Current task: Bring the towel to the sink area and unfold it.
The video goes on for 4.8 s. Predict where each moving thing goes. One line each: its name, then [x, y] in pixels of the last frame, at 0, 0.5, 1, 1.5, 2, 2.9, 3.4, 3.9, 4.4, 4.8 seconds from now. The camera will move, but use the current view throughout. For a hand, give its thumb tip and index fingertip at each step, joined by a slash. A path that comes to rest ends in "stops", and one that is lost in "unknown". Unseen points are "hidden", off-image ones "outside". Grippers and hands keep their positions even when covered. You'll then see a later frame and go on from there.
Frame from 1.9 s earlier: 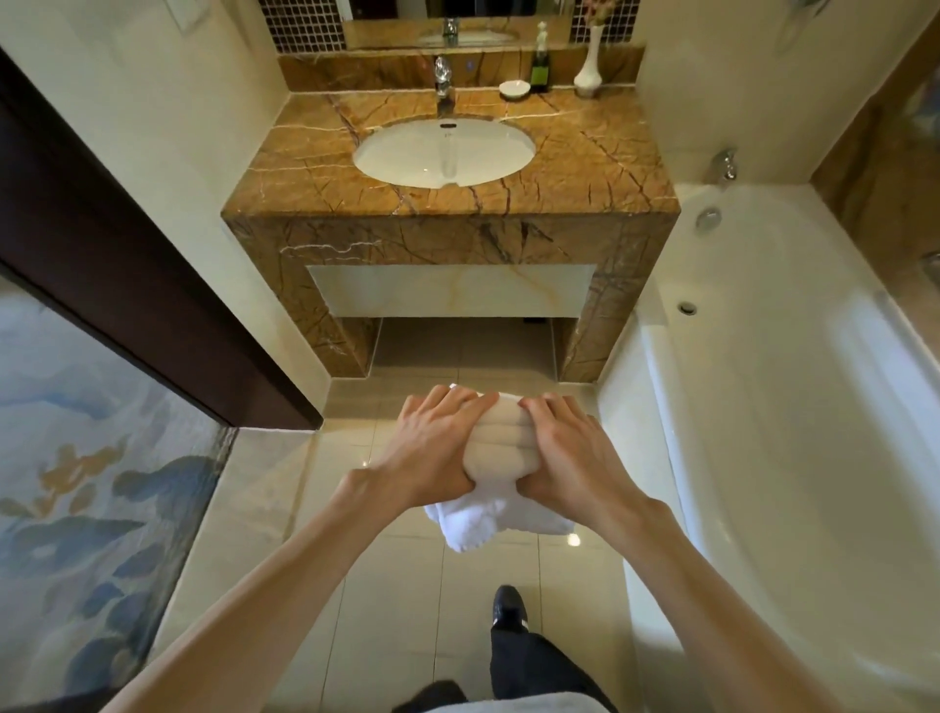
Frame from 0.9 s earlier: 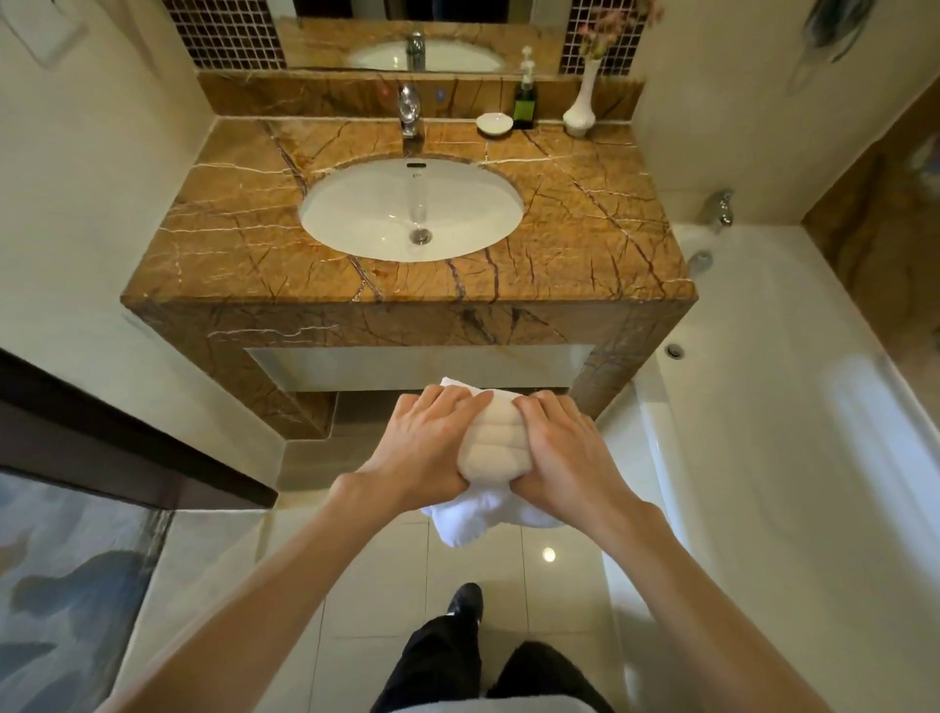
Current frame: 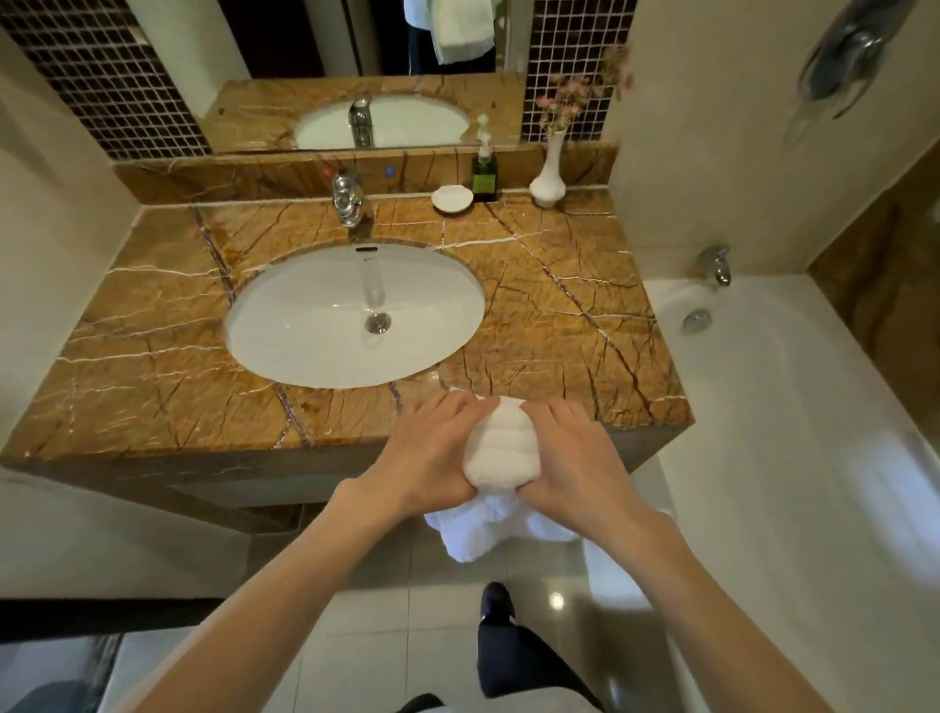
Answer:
white hand towel: [501, 437] [533, 342] [533, 287] [533, 252] [554, 230] [558, 231] [558, 246] stops
stack of folded white towels: [496, 506] [527, 409] [524, 348] [522, 311] [544, 286] [555, 286] [558, 311] [548, 316] stops
left hand: [486, 476]/[493, 395] [516, 377]/[528, 307] [515, 318]/[535, 255] [514, 281]/[535, 222] [538, 255]/[552, 202] [527, 288]/[545, 237] [554, 300]/[552, 273] [563, 245]/[559, 222] [556, 262]/[553, 237] [555, 255]/[546, 230]
right hand: [519, 471]/[520, 416] [551, 371]/[545, 321] [545, 316]/[545, 272] [540, 277]/[545, 235] [561, 252]/[561, 214] [569, 292]/[574, 246] [562, 314]/[578, 285] [564, 253]/[569, 226] [562, 264]/[564, 245] [563, 263]/[565, 246]

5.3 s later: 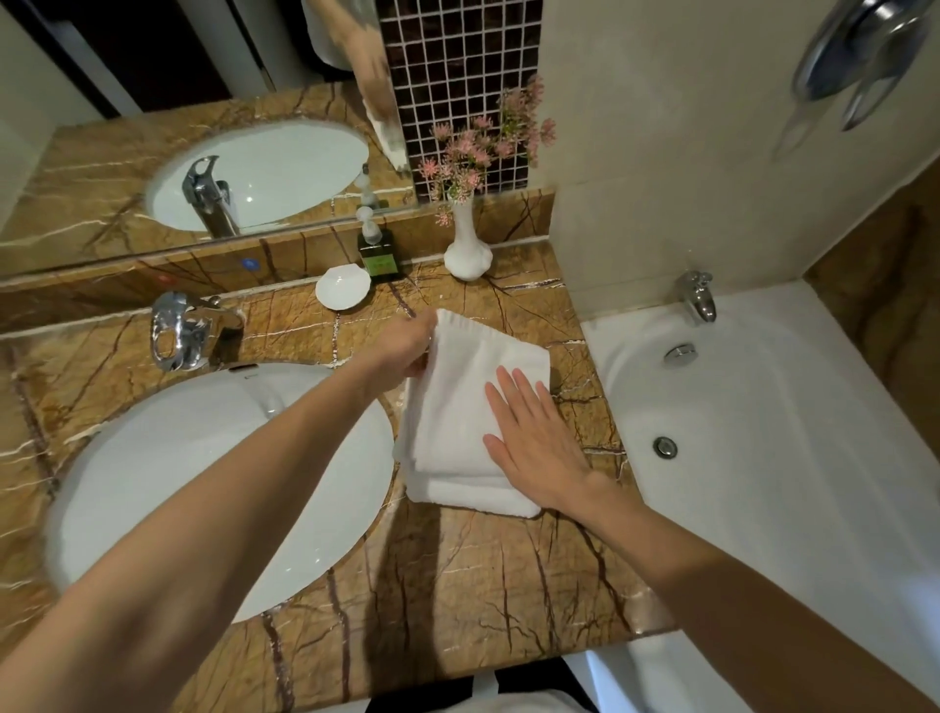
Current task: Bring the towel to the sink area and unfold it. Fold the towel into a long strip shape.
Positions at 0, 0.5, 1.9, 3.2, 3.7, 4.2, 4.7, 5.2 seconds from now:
white hand towel: [470, 403] [473, 399] [150, 538] outside outside hidden hidden hidden
left hand: [437, 310]/[440, 336] [460, 348]/[449, 334] [169, 481]/[179, 446] outside unknown
right hand: [488, 430]/[495, 383] [490, 423]/[493, 380] [145, 422]/[158, 436] outside unknown

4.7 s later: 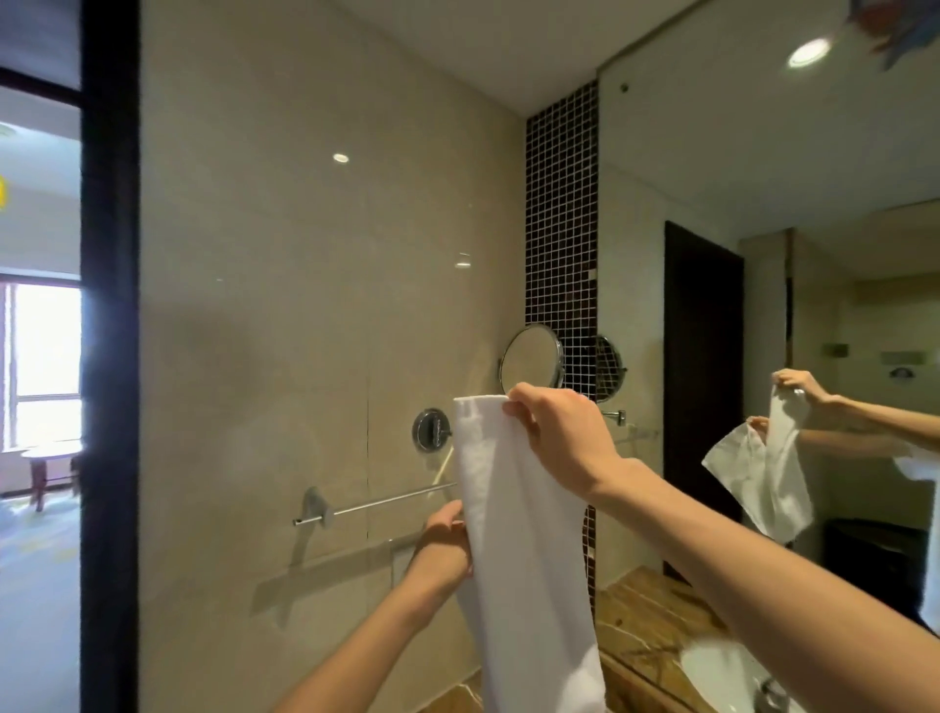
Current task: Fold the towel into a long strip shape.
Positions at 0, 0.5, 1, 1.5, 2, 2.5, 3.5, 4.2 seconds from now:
white hand towel: [529, 559] [489, 498] [476, 482] [469, 514] [501, 566] [569, 651] outside outside
left hand: [482, 525]/[494, 523] [480, 360]/[489, 364] [455, 351]/[462, 358] [433, 352]/[430, 359] [462, 350]/[458, 361] [496, 323]/[490, 348] [505, 640]/[502, 654] [415, 688]/[410, 710]
right hand: [514, 401]/[517, 410] [494, 359]/[491, 365] [516, 385]/[520, 395] [513, 360]/[514, 367] [552, 361]/[552, 369] [652, 335]/[641, 349] [595, 623]/[595, 643] [484, 681]/[492, 701]

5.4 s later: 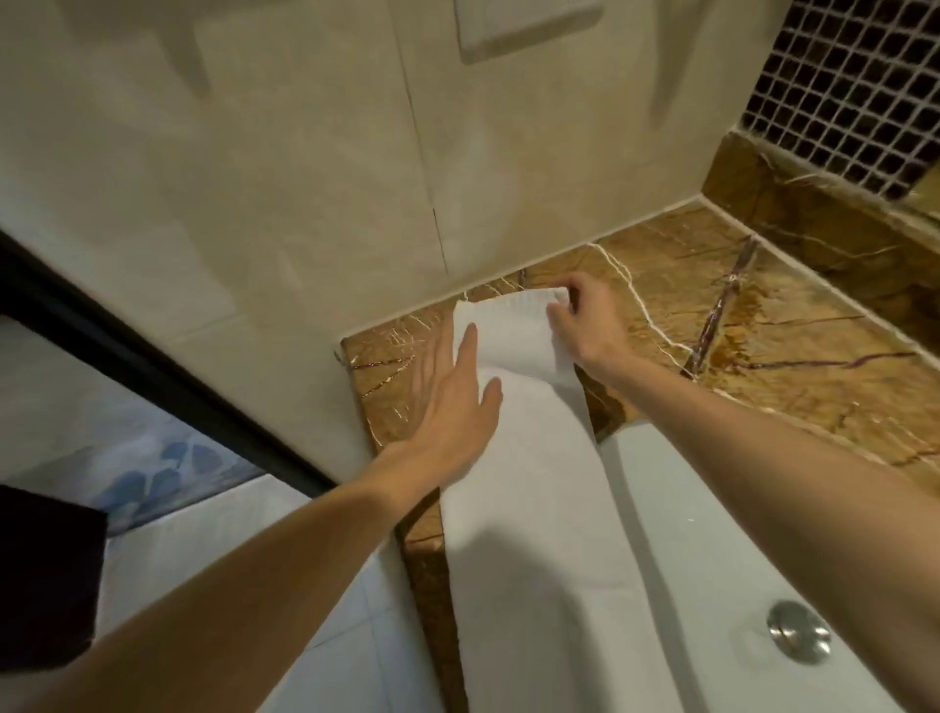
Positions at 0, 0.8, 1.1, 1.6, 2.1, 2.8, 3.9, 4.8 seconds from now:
white hand towel: [540, 537] [544, 561] stops
left hand: [492, 371]/[467, 314] [531, 392]/[507, 343] [525, 395]/[491, 343] [560, 617]/[534, 528] outside/[552, 680] outside outside unknown
right hand: [557, 300]/[549, 282] [519, 364]/[524, 321] [534, 380]/[535, 340] [584, 602]/[578, 537] outside outside outside unknown

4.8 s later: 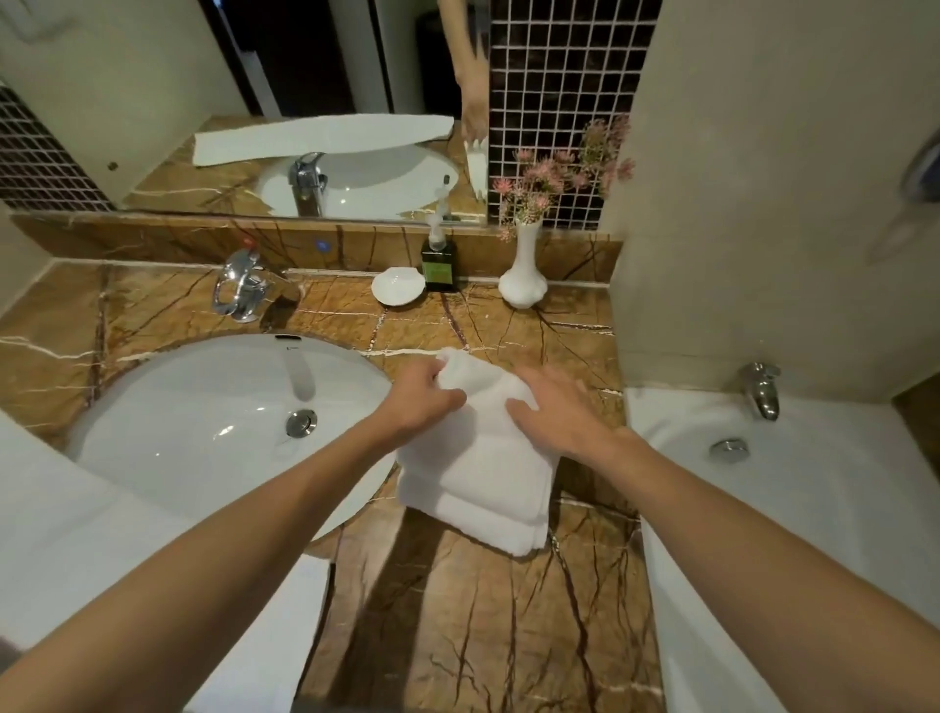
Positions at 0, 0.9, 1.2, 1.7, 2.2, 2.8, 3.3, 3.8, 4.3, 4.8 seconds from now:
white hand towel: [479, 441] [486, 443] [465, 463] [460, 495] [455, 492] [448, 453] [347, 347] [49, 256] outside hidden
left hand: [459, 395]/[457, 396] [454, 418]/[438, 426] [449, 452]/[423, 455] [442, 429]/[420, 396] [454, 397]/[455, 384] [428, 272]/[443, 272] [67, 27]/outside unknown
right hand: [509, 398]/[511, 368] [446, 483]/[466, 466] [495, 415]/[500, 419] [499, 423]/[517, 382] [502, 424]/[518, 377] [490, 358]/[509, 335] [324, 113]/[330, 118] outside unknown

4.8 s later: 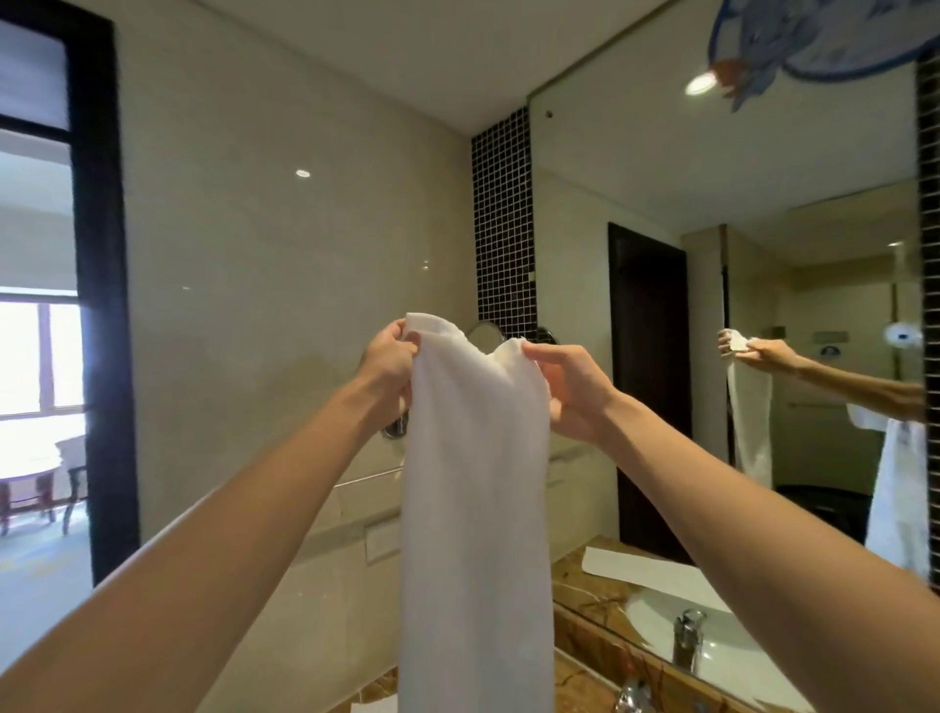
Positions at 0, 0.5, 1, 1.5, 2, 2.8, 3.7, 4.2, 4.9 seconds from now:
white hand towel: [477, 522] [464, 518] [487, 506] [528, 514] [516, 600] outside outside outside outside
left hand: [418, 347]/[434, 327] [390, 350]/[401, 337] [391, 322]/[392, 335] [417, 249]/[414, 245] [418, 403]/[426, 398] [362, 588]/[373, 595] [351, 635]/[358, 638] [352, 694]/[359, 700] [351, 697]/[359, 698]
right hand: [513, 348]/[493, 360] [505, 336]/[488, 350] [537, 317]/[529, 334] [595, 281]/[580, 282] [552, 418]/[544, 421] [458, 574]/[459, 577] [425, 623]/[424, 627] [421, 680]/[421, 688] [423, 689]/[425, 676]

